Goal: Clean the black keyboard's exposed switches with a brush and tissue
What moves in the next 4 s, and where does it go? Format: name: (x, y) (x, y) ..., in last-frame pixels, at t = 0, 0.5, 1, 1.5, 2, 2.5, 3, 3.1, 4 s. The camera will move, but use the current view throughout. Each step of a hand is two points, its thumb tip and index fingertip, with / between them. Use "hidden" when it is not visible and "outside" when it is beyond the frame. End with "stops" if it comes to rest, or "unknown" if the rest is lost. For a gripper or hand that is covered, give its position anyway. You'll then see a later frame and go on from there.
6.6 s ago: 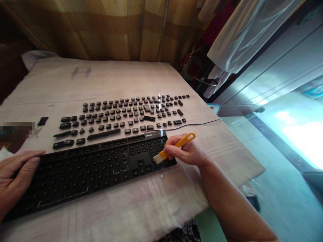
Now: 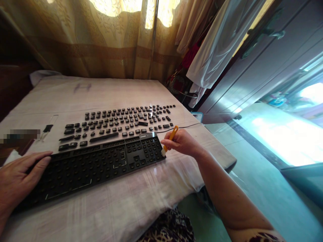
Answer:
small orange-handled brush: (170, 140) (168, 144) (172, 132) (153, 139) (150, 146) (146, 154) (153, 125) (148, 126) (145, 135)
right hand: (159, 142)/(165, 149) (160, 146)/(164, 152) (162, 134)/(163, 136) (147, 143)/(146, 144) (143, 150)/(142, 153) (140, 159)/(138, 163) (143, 129)/(142, 131) (141, 129)/(139, 132) (140, 136)/(139, 141)

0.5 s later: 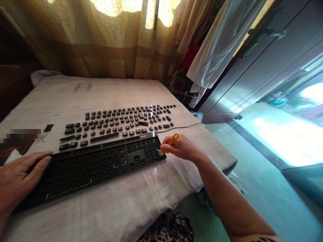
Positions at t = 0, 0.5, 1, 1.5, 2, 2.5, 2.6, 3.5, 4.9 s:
small orange-handled brush: (169, 144) (172, 132) (153, 139) (150, 146) (146, 153) (153, 125) (149, 126) (145, 135) (140, 138)
right hand: (160, 146)/(164, 152) (163, 134)/(163, 136) (148, 143)/(146, 144) (143, 150)/(143, 153) (140, 159)/(139, 162) (143, 129)/(142, 131) (141, 129)/(140, 131) (140, 136)/(139, 141) (134, 140)/(133, 145)

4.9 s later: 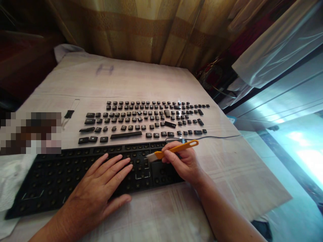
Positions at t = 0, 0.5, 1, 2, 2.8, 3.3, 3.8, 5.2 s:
small orange-handled brush: (173, 150) (177, 149) (168, 156) (167, 155) (173, 162) (172, 164) (175, 174) (171, 187)
left hand: (127, 194)/(133, 167) (124, 194)/(129, 166) (67, 159)/(71, 144) unknown
right hand: (165, 151)/(163, 156) (169, 149)/(166, 155) (161, 156)/(154, 156) (160, 152)/(156, 153) (166, 160)/(164, 163) (163, 162)/(163, 165) (168, 171)/(167, 178) (160, 185)/(162, 194)

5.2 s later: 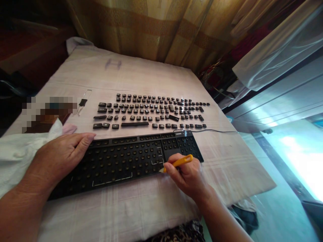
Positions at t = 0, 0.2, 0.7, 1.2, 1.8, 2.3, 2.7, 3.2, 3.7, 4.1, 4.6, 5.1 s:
small orange-handled brush: (177, 163) (174, 164) (178, 160) (181, 154) (177, 158) (176, 138) (170, 141) (175, 147) (181, 142) (177, 145) (178, 147) (183, 153)
right hand: (168, 161)/(168, 169) (164, 163)/(167, 170) (168, 159)/(173, 167) (172, 152)/(174, 159) (168, 158)/(171, 166) (168, 136)/(165, 139) (164, 139)/(160, 141) (167, 143)/(164, 149) (173, 140)/(170, 145) (169, 142)/(166, 147) (172, 144)/(169, 148) (175, 149)/(174, 158)

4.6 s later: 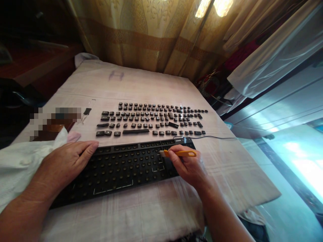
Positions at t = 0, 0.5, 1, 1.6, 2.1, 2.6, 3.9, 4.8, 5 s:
small orange-handled brush: (178, 154) (183, 159) (176, 161) (179, 164) (181, 169) (180, 175) (172, 158) (172, 168) (175, 164)
right hand: (172, 151)/(169, 155) (174, 156)/(174, 164) (169, 157)/(166, 162) (172, 161)/(171, 170) (172, 166)/(171, 173) (171, 172)/(169, 178) (164, 156)/(162, 162) (164, 164)/(164, 172) (167, 162)/(165, 168)

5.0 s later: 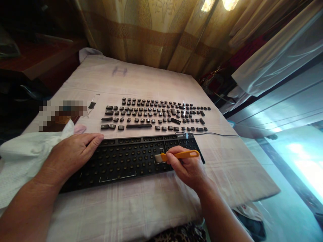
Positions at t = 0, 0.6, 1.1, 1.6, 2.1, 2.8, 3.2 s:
small orange-handled brush: (177, 156) (173, 165) (178, 143) (167, 140) (174, 139) (167, 146) (169, 146)
right hand: (169, 154)/(167, 160) (164, 164)/(162, 169) (169, 141)/(168, 147) (159, 138)/(162, 144) (165, 137)/(165, 143) (159, 142)/(157, 146) (163, 143)/(160, 149)

